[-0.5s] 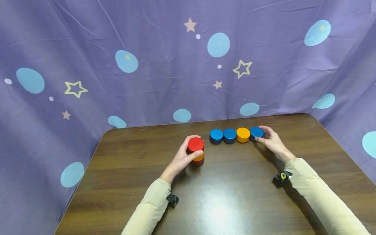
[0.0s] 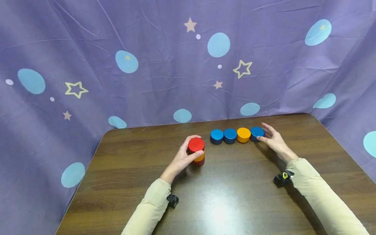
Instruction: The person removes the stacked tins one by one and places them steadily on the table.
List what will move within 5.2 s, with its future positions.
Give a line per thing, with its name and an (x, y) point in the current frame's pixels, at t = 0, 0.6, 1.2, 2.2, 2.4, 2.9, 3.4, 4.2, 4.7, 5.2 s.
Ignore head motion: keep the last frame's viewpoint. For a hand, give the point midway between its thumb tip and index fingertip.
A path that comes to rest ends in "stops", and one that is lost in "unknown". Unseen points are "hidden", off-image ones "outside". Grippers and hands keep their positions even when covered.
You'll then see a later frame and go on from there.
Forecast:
red round tin: (196, 146) (196, 146) (196, 146) (196, 146) (196, 146) (196, 146) (196, 145) (204, 144) (222, 139) (237, 137)
right hand: (256, 130) (257, 128) (246, 133) (212, 148) (206, 148) (197, 143) (195, 143) (202, 143) (221, 138) (235, 136)

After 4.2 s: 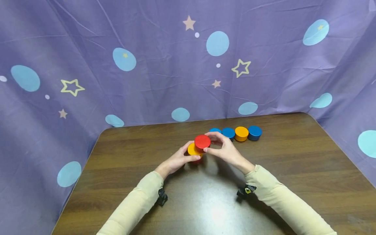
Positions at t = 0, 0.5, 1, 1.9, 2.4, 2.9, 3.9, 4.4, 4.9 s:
red round tin: (202, 144) (220, 138) (235, 137) (255, 131) (265, 128) (270, 127) (269, 131) stops
right hand: (200, 142) (219, 137) (233, 136) (254, 130) (263, 128) (269, 127) stops

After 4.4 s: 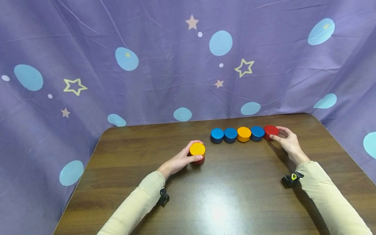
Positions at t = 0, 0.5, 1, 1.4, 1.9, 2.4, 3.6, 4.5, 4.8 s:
yellow round tin: (197, 151) (197, 151) (197, 151) (197, 151) (197, 151) (197, 151) (198, 151) (202, 152) (208, 153)
right hand: (270, 131) (270, 130) (279, 125) (268, 126) (243, 136) (221, 144) (194, 150) (198, 150) (204, 151)

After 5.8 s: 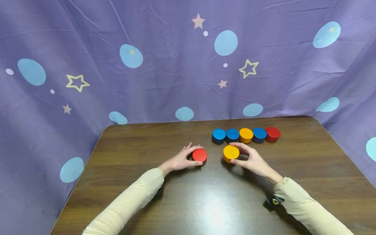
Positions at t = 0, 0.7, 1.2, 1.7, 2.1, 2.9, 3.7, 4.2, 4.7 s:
yellow round tin: (231, 153) (247, 151) (261, 147) (274, 141) (283, 136) (291, 134) (291, 132) (287, 133) (286, 133)
right hand: (226, 152) (242, 149) (256, 145) (270, 139) (278, 135) (287, 132) (287, 130) (280, 130) (281, 130)

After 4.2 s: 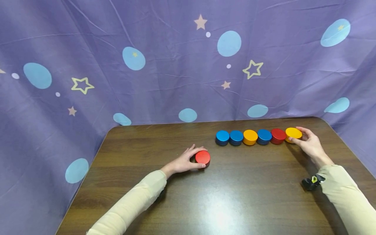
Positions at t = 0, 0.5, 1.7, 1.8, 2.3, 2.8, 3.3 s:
red round tin: (203, 159) (203, 159) (202, 158) (201, 157) (201, 152) (203, 142) (206, 138)
right hand: (286, 132) (286, 132) (296, 131) (297, 132) (291, 137) (279, 144) (265, 148)

